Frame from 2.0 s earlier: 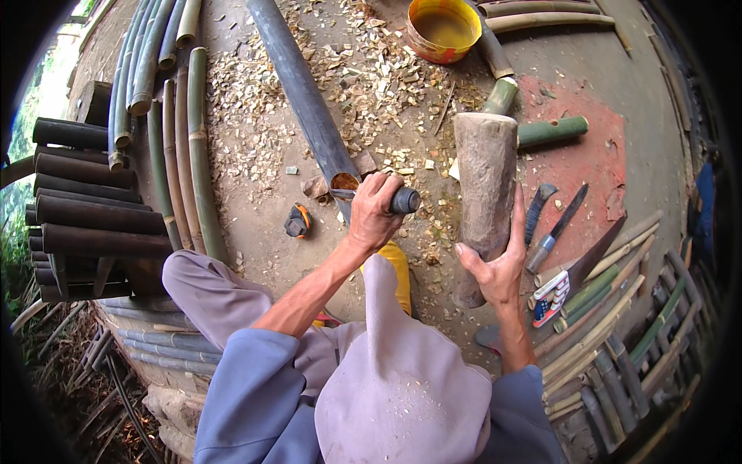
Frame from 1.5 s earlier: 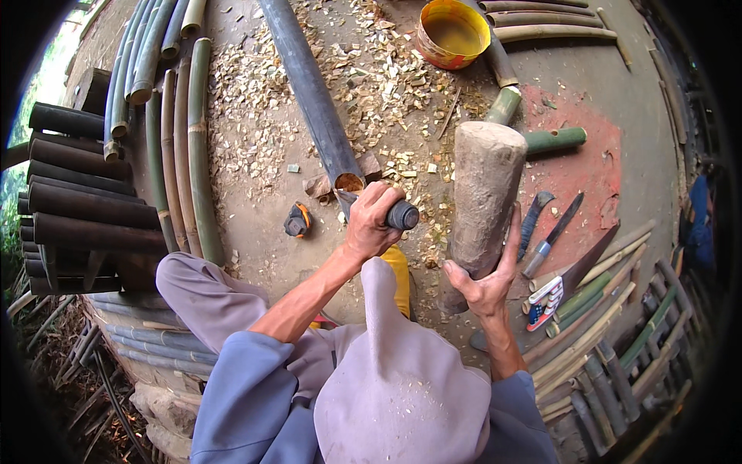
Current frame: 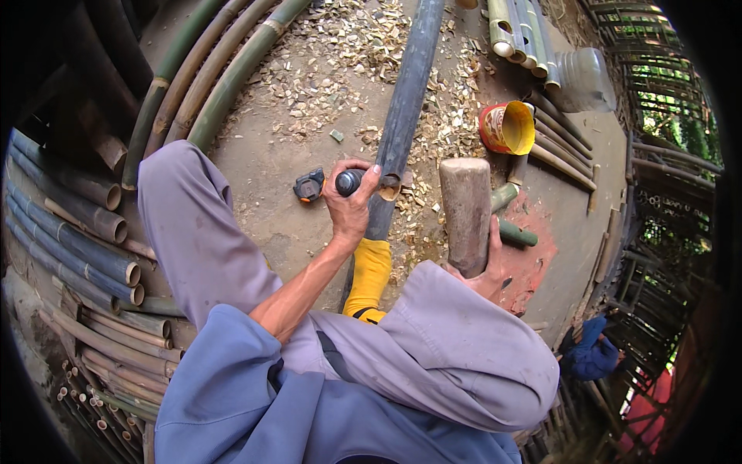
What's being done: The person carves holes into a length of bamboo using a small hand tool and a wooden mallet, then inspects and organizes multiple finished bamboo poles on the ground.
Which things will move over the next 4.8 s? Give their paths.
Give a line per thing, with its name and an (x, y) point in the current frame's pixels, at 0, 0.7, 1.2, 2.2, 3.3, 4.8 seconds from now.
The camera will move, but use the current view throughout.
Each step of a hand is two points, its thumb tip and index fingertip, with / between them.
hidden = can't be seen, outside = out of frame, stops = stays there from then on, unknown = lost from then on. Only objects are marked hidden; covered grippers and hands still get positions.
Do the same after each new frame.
wooden log mallet: (466, 217) (389, 189) (366, 176) (470, 204) (453, 222) (469, 221)
black-handled chisel: (354, 183) hidden hidden (414, 203) (356, 204) (423, 217)
left hand: (378, 168)/(372, 171) (376, 194)/(362, 176) (396, 198)/(383, 171) (441, 206)/(431, 184) (381, 202)/(376, 191) (436, 238)/(446, 228)
right hand: (450, 265)/(498, 216) (435, 213)/(374, 176) (436, 234)/(391, 167) (448, 260)/(493, 208) (452, 264)/(495, 221) (446, 258)/(487, 218)

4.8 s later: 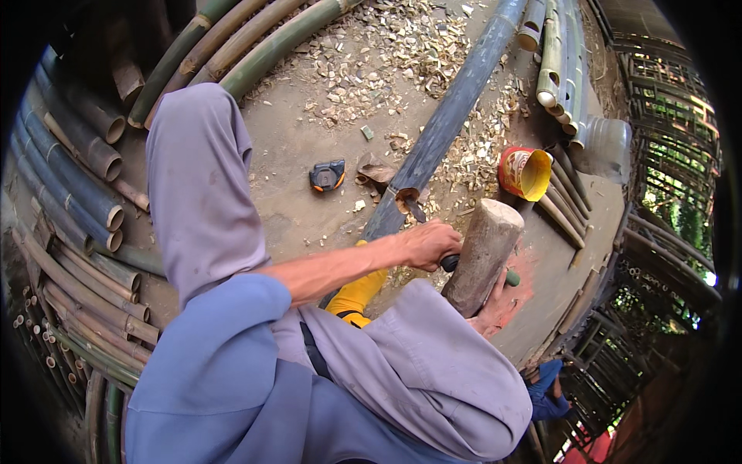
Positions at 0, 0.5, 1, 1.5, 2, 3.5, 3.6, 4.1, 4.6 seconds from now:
wooden log mallet: (481, 258) (481, 263) (433, 282) (399, 294) stops
black-handled chisel: (434, 239) (437, 238) (458, 277) (444, 286) (474, 268) stops
left hand: (436, 260)/(448, 253) (439, 259)/(446, 253) (430, 311)/(451, 306) (389, 286)/(429, 292) (363, 234)/(380, 224) (374, 292)/(385, 284) (368, 286)/(380, 277) (343, 224)/(346, 206) (286, 188)/(297, 178)
right hand: (448, 285)/(495, 257) (458, 293)/(490, 272) (430, 303)/(436, 289) (434, 279)/(426, 276) (443, 274)/(457, 276) (323, 320)/(335, 315) (320, 322)/(332, 317) (318, 318)/(331, 312) (314, 316)/(335, 307)

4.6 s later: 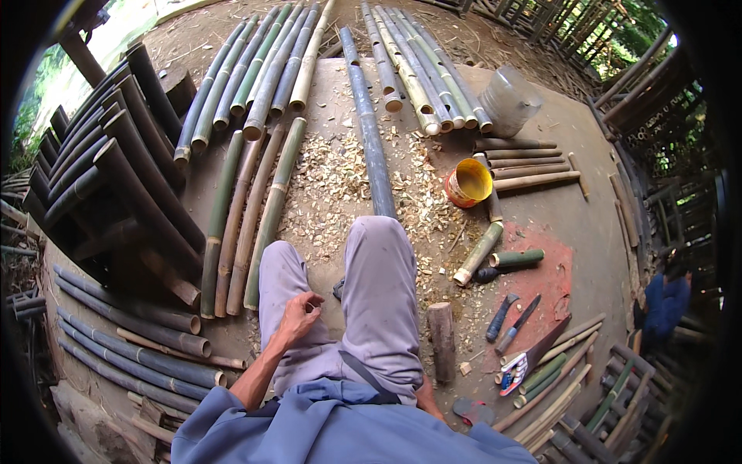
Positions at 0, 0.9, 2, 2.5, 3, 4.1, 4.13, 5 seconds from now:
blue-gray bamboo pole with carved holes: (370, 133) (371, 135) (349, 88) (351, 68) stops
left hand: (318, 309)/(321, 301) (305, 299)/(307, 291) (305, 296)/(305, 291) (300, 293)/(299, 290) (298, 285)/(297, 281) (291, 287)/(290, 278) stops
right hand: (403, 388)/(416, 375) (397, 274)/(401, 263) (358, 157)/(353, 161) (351, 120)/(360, 126) (349, 208)/(348, 203) (348, 280)/(346, 261) (347, 280)/(346, 263) (344, 270)/(347, 259)

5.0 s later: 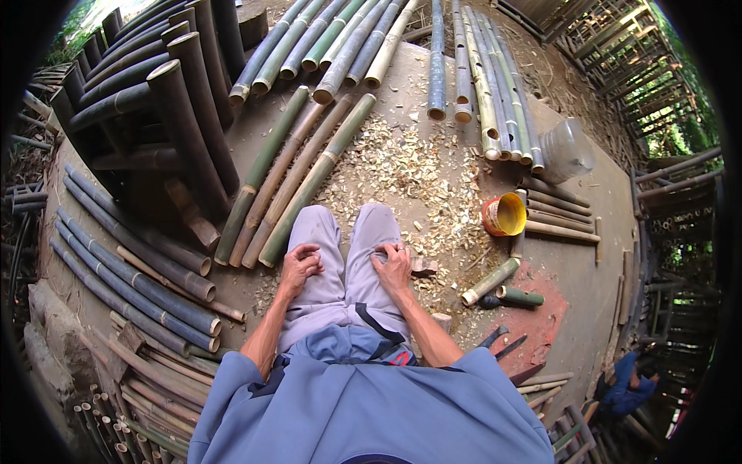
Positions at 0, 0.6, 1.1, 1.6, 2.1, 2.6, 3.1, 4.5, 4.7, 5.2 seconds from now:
right hand: (373, 258)/(379, 250) (374, 257)/(380, 249) (374, 256)/(380, 250) (374, 256)/(380, 250) (375, 257)/(381, 250) (376, 263)/(382, 257) (376, 268)/(382, 262) stops

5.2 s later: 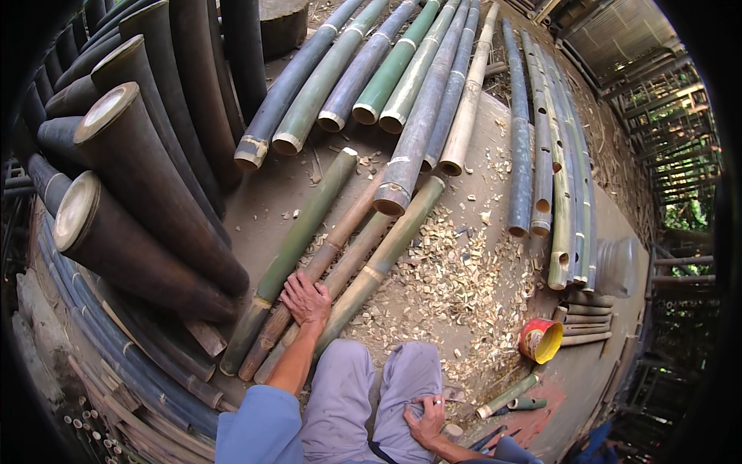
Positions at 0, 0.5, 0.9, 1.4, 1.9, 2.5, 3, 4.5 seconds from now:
dark brown bamboo pole: (139, 336) (139, 336) (139, 336) (139, 336) (139, 336) (139, 336) (122, 339) (161, 414)
left hand: (316, 285)/(299, 271) (318, 285)/(301, 271) (319, 284)/(303, 271) (321, 284)/(303, 270) (327, 278)/(309, 267) (229, 380)/(211, 382) (227, 360)/(218, 367) (217, 398)/(216, 397)
right hand: (409, 409)/(417, 403) (409, 407)/(418, 402) (410, 406)/(420, 402) (413, 406)/(422, 401) (420, 401)/(429, 396) (425, 391)/(434, 382) (428, 385)/(437, 376) (430, 378)/(438, 371)

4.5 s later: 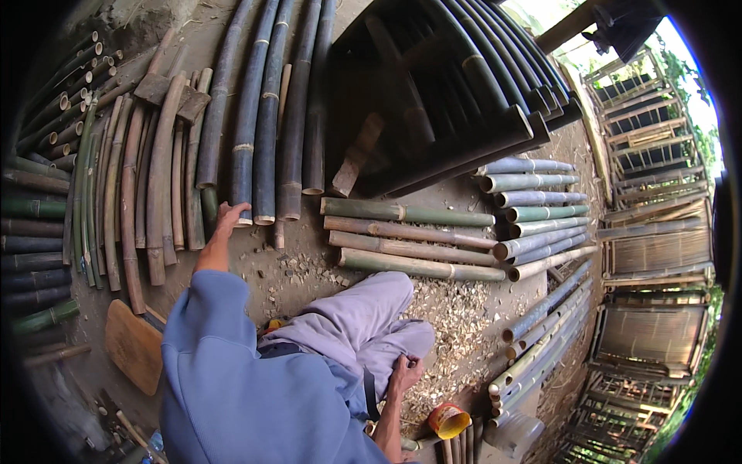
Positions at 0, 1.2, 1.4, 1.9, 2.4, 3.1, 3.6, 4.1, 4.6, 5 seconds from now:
dark blue bamboo pole with pale rings: (270, 99) (286, 91) (296, 98) (306, 97) (310, 97) (310, 94) (303, 94) (293, 90) (296, 86) (300, 91)
left hand: (248, 206)/(234, 205) (301, 196)/(313, 203) (316, 206)/(326, 212) (343, 213)/(326, 217) (348, 210)/(330, 214) (348, 211)/(331, 214) (337, 203)/(325, 205) (330, 194)/(320, 194) stops

